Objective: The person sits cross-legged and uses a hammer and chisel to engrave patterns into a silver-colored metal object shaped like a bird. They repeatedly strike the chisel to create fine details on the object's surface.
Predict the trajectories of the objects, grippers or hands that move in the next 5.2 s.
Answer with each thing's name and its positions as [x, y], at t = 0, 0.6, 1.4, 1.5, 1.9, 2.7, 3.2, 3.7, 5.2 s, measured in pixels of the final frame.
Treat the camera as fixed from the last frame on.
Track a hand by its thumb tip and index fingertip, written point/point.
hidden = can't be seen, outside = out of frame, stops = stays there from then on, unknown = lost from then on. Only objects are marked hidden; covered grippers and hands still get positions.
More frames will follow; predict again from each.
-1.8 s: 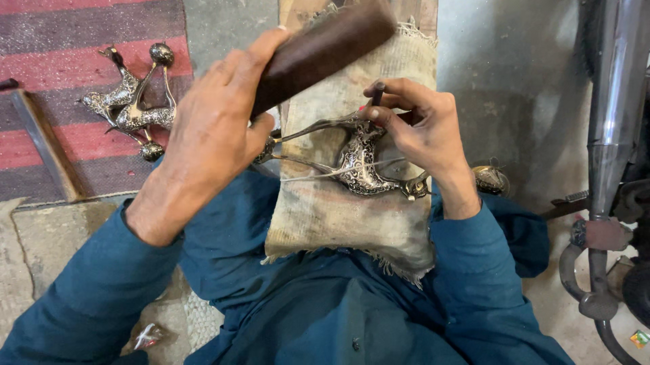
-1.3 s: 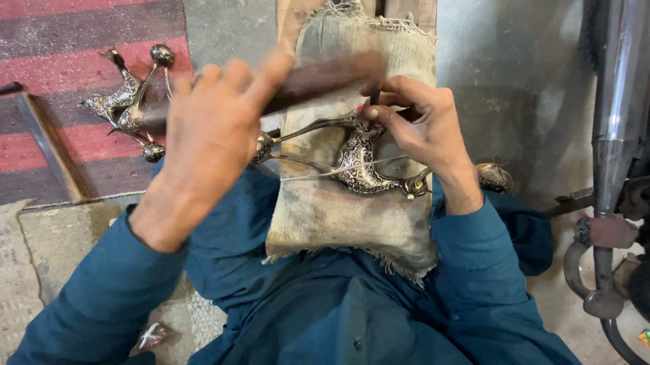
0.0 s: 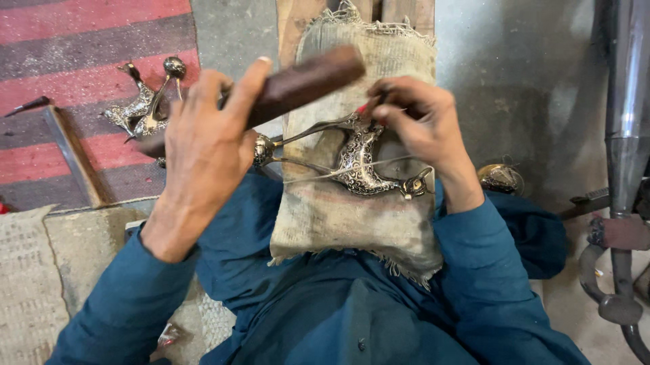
dark wooden mallet stick: [259, 103] [214, 201] [264, 132] [280, 111] [265, 117] [280, 93] [260, 99] [275, 130] [256, 155]
left hand: [248, 128]/[261, 60] [241, 210]/[217, 200] [251, 156]/[259, 95] [267, 153]/[255, 89] [246, 124]/[276, 68] [265, 139]/[255, 66] [256, 135]/[245, 70] [270, 172]/[251, 113] [262, 194]/[225, 141]
right hand: [382, 103]/[375, 87] [377, 109]/[376, 92] [366, 105]/[364, 86] [365, 104]/[366, 87] [365, 105]/[363, 84] [364, 106]/[365, 93] [367, 99]/[365, 82] [361, 108]/[358, 87] [371, 112]/[366, 95]

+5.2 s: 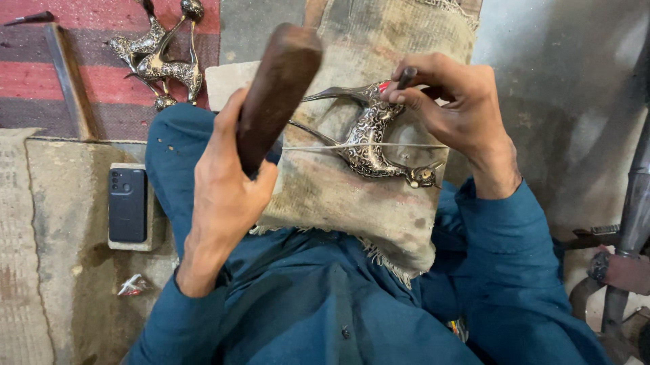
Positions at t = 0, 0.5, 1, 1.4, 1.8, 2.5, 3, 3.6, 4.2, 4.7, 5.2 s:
dark wooden mallet stick: [269, 112] [294, 106] [296, 88] [283, 87] [286, 90] [175, 136] [192, 149] [201, 140] [241, 119] [239, 123] [260, 110]
small dark metal chisel: [400, 86] [393, 97] [391, 92] [393, 89] [396, 88] [492, 63] [455, 97] [433, 95] [426, 83] [437, 89] [419, 94]
left hand: [268, 156]/[240, 88] [269, 130]/[299, 63] [267, 107]/[293, 45] [261, 89]/[300, 38] [260, 94]/[298, 36] [212, 159]/[173, 128] [225, 173]/[202, 162] [234, 168]/[209, 155] [256, 164]/[231, 126] [252, 166]/[230, 127] [263, 155]/[241, 105]
right hand: [397, 93]/[397, 72] [393, 95]/[389, 74] [393, 95]/[391, 76] [393, 97]/[389, 81] [391, 95]/[389, 79] [483, 63]/[495, 50] [444, 98]/[456, 86] [425, 100]/[430, 80] [422, 86]/[429, 68] [425, 99]/[433, 72] [413, 102]/[418, 80]

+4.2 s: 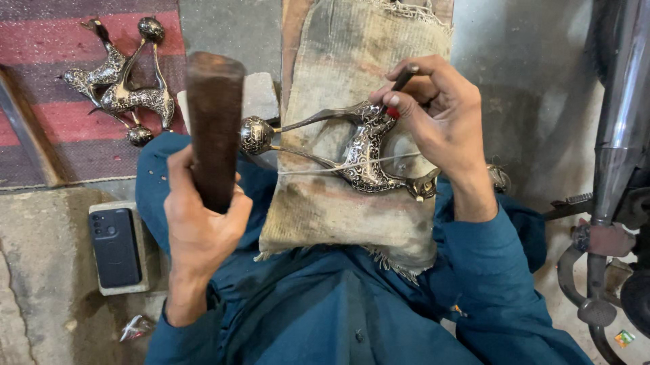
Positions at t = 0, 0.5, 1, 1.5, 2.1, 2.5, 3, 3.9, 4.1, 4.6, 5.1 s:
dark wooden mallet stick: [215, 142] [214, 146] [235, 131] [271, 97] [169, 132] [176, 161] [218, 125] [253, 61] [267, 43] [248, 63] [260, 52]
small dark metal chisel: [397, 86] [408, 89] [391, 96] [388, 97] [453, 86] [387, 92] [376, 89] [370, 86] stops
left hand: [238, 186]/[207, 152] [234, 188]/[205, 152] [244, 176]/[214, 128] [259, 124]/[280, 45] [207, 164]/[173, 136] [214, 183]/[191, 164] [227, 168]/[202, 122] [229, 100]/[239, 36] [239, 86]/[259, 3] [235, 83]/[271, 15] [241, 83]/[269, 8]
right hand: [394, 89]/[398, 71] [398, 101]/[403, 74] [387, 104]/[389, 83] [391, 106]/[386, 81] [447, 83]/[459, 64] [380, 104]/[382, 82] [371, 96]/[374, 76] [366, 94]/[370, 76] [365, 93]/[371, 71] [364, 93]/[367, 65] [363, 93]/[364, 69]

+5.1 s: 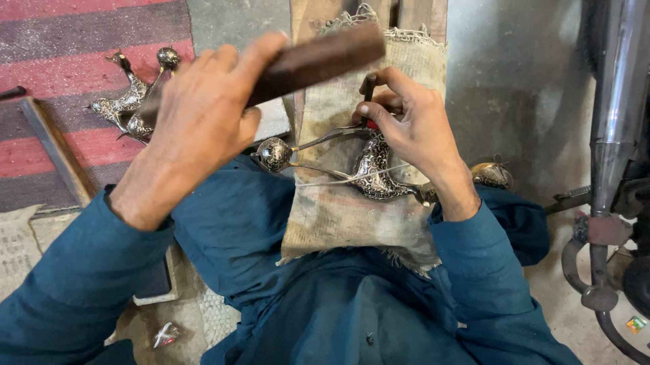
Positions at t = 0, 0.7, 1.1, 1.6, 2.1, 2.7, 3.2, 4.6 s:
dark wooden mallet stick: [269, 77] [272, 82] [272, 80] [259, 98] [252, 101] [272, 76] [273, 63] [241, 93]
small dark metal chisel: [368, 96] [365, 98] [363, 99] [361, 97] [366, 97] [372, 98] [371, 99] [410, 80]
left hand: [253, 106]/[276, 39] [251, 120]/[274, 55] [253, 123]/[271, 58] [251, 121]/[268, 57] [243, 126]/[254, 64] [257, 122]/[249, 42] [250, 107]/[277, 47] [233, 140]/[222, 74]
right hand: [365, 106]/[365, 84] [362, 106]/[364, 86] [362, 106]/[364, 87] [363, 106]/[361, 83] [367, 104]/[360, 86] [369, 104]/[369, 88] [372, 104]/[372, 84] [404, 87]/[400, 72]

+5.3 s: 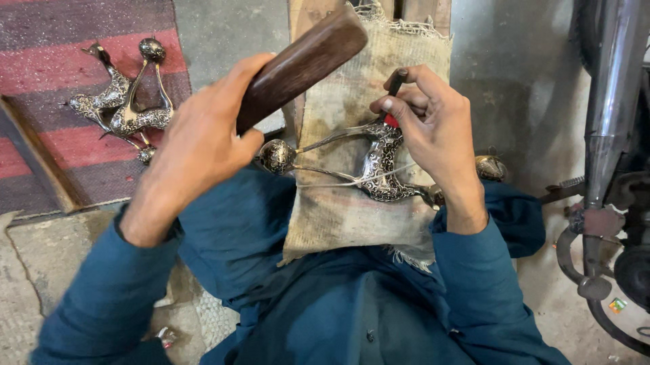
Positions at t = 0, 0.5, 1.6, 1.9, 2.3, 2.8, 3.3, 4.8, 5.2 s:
dark wooden mallet stick: [272, 86] [283, 51] [298, 38] [276, 61] [288, 56] [276, 64] [260, 32] [279, 271] [298, 264]
small dark metal chisel: [392, 93] [390, 91] [386, 92] [383, 91] [382, 92] [379, 92] [443, 77] [429, 141] [427, 143]
thin pale string: [370, 178] [370, 178] [370, 178] [370, 178] [370, 178] [370, 178] [370, 178] [352, 158] [353, 149]
left hand: [258, 128]/[266, 54] [262, 82]/[301, 2] [271, 83]/[295, 16] [264, 84]/[295, 17] [262, 87]/[292, 24] [260, 87]/[290, 21] [236, 96]/[225, 17] [268, 278]/[262, 252] [281, 270]/[277, 250]
right hand: [387, 99]/[388, 87] [384, 97]/[385, 85] [380, 99]/[379, 81] [380, 99]/[378, 83] [378, 100]/[376, 79] [378, 101]/[375, 80] [437, 80]/[437, 67] [412, 140]/[405, 136] [407, 147]/[404, 137]

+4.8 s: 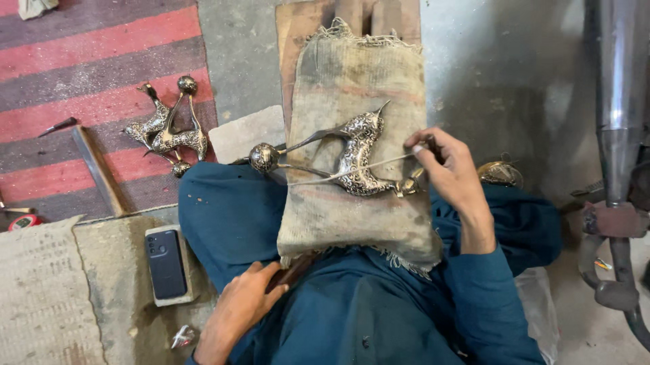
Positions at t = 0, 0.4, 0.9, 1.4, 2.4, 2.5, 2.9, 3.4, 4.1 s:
dark wooden mallet stick: [288, 277] [305, 266] hidden hidden hidden hidden hidden hidden [298, 284]
small dark metal chisel: [435, 151] [432, 152] [466, 132] [444, 144] [439, 194] [439, 196] [452, 160] [442, 154] [431, 162]
engraved metal deer figurine: [355, 157] [355, 157] [355, 157] [363, 182] [351, 162] [350, 162] [347, 159] [352, 160] [358, 140]
thin pale string: [355, 169] [355, 160] [361, 157] [361, 154] [358, 180] [357, 180] [359, 180] [357, 183] [371, 174]
left hand: [283, 287]/[279, 263] [295, 279]/[291, 260] [443, 196]/[423, 158] [382, 232]/[373, 206] [359, 227]/[352, 203] [367, 227]/[360, 206] [380, 223]/[372, 200] [377, 233]/[376, 217] [349, 203]/[355, 186]
right hand: [417, 151]/[410, 147] [411, 157]/[408, 148] [442, 129]/[441, 125] [420, 142]/[417, 134] [419, 195]/[423, 192] [420, 193]/[422, 191] [429, 152]/[431, 146] [421, 146]/[426, 141] [420, 167]/[420, 143]

